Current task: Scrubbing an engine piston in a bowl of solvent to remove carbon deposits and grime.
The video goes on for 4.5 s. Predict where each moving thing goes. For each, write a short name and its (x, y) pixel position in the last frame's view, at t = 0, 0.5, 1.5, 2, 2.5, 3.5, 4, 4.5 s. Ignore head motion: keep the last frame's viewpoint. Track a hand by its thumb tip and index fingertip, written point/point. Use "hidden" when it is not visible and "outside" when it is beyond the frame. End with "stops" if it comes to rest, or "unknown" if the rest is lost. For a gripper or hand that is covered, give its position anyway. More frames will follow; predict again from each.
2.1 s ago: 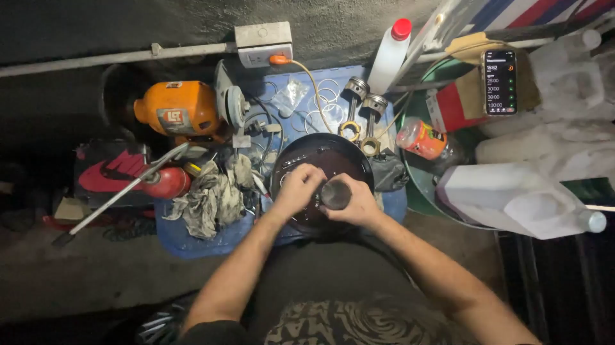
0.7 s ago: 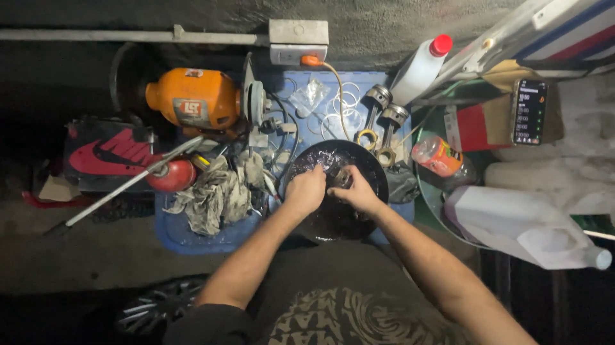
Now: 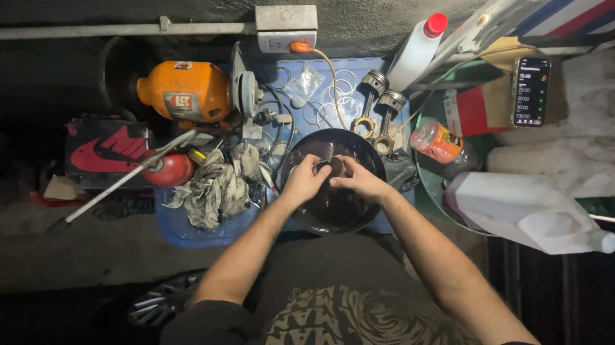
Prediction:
left hand: (329, 168)/(321, 161) (326, 159)/(312, 164) (321, 172)/(316, 174) (319, 157)/(318, 163) (322, 168)/(317, 173) (321, 161)/(314, 169) (320, 150)/(317, 159) (330, 162)/(325, 167)
right hand: (328, 183)/(331, 160) (327, 172)/(340, 177) (322, 179)/(339, 167) stops

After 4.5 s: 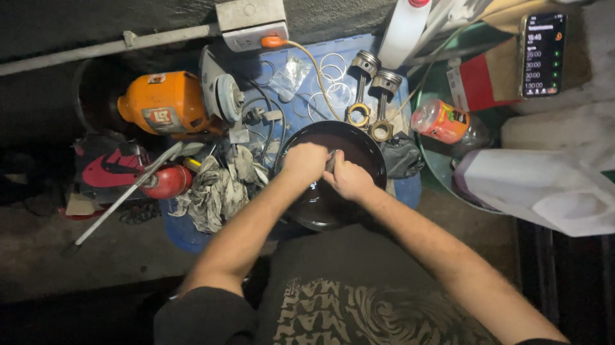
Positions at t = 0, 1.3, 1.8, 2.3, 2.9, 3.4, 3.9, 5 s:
dirty piston with connecting rod: (331, 162) (328, 161) (328, 160) (335, 160) (329, 162) (329, 162) (317, 149) (320, 166)
left hand: (324, 156)/(321, 161) (318, 146)/(312, 152) (322, 145)/(317, 153) (335, 154)/(328, 156) (325, 154)/(319, 159) (325, 152)/(319, 158) (291, 163)/(284, 173) (303, 162)/(294, 171)
right hand: (322, 172)/(337, 159) (322, 172)/(339, 156) (320, 173)/(338, 156) (321, 176)/(339, 157) (320, 173)/(339, 154) (321, 173)/(339, 155) (327, 165)/(332, 152) (310, 178)/(331, 170)

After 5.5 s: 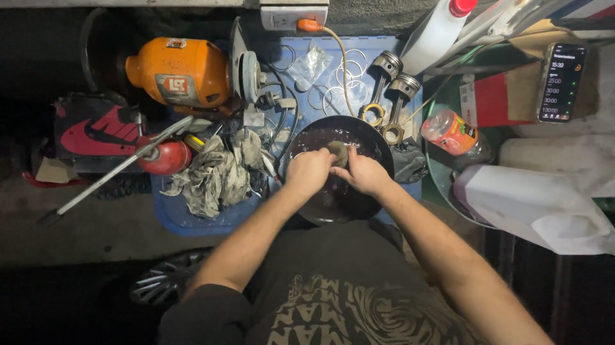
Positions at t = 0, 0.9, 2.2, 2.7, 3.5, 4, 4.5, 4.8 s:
left hand: (331, 156)/(322, 163) (340, 153)/(333, 158) (325, 143)/(320, 150) (331, 156)/(325, 163) (324, 152)/(315, 161) (329, 155)/(318, 163) (335, 162)/(326, 167) (328, 154)/(317, 162)

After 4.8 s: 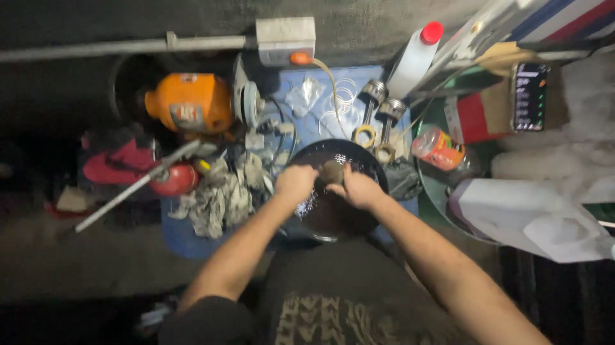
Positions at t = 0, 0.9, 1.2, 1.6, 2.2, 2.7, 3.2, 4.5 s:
left hand: (322, 170)/(313, 179) (322, 179)/(313, 186) (323, 178)/(314, 183) (328, 175)/(319, 182) (331, 180)/(323, 186) (330, 171)/(321, 180) (324, 179)/(315, 184) (316, 185)/(305, 188)

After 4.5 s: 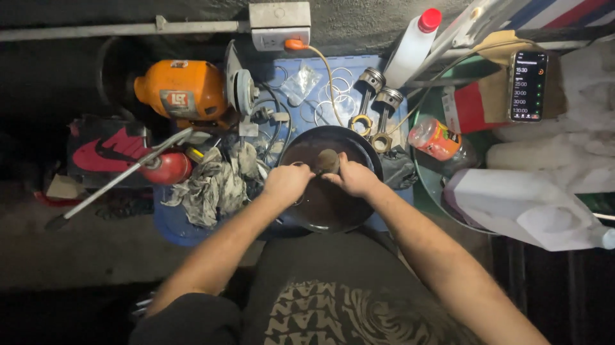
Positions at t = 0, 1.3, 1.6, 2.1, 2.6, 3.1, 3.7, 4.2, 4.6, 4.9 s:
dirty piston with connecting rod: (327, 161) (325, 158) (335, 162) (343, 171) stops
small cleaning brush: (313, 172) (301, 164) (317, 156) (319, 145) (322, 147) (322, 155) (330, 160) stops
left hand: (311, 174)/(301, 177) (302, 175)/(290, 181) (322, 169)/(308, 164) (311, 156)/(309, 157) (317, 158)/(312, 157) (321, 152)/(313, 148) (331, 158)/(321, 159) (327, 154)/(319, 158) stops
right hand: (326, 173)/(341, 155) (351, 179)/(350, 167) (354, 179)/(350, 171) (347, 187)/(359, 162) (342, 178)/(349, 168) (340, 175)/(345, 173) stops

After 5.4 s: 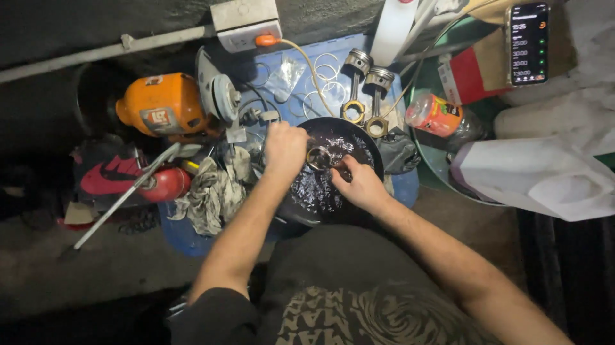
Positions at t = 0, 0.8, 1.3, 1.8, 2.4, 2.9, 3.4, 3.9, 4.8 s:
dirty piston with connecting rod: (336, 165) (335, 167) (335, 167) (334, 166) (335, 166) (336, 165) (336, 165) (339, 158) (326, 152)
small cleaning brush: (310, 141) (309, 155) (313, 154) (309, 150) (312, 156) (312, 150) (316, 151) (308, 147) (305, 149)
left hand: (309, 138)/(300, 140) (303, 155)/(297, 159) (311, 151)/(302, 154) (304, 144)/(294, 147) (307, 156)/(300, 156) (306, 145)/(298, 149) (314, 148)/(303, 150) (309, 154)/(293, 150) (304, 165)/(304, 153)
right hand: (331, 170)/(337, 168) (328, 170)/(335, 169) (328, 169)/(336, 167) (328, 169)/(337, 168) (327, 169)/(335, 168) (327, 170)/(337, 168) (327, 169)/(335, 166) (358, 146)/(346, 158) (341, 168)/(337, 159)

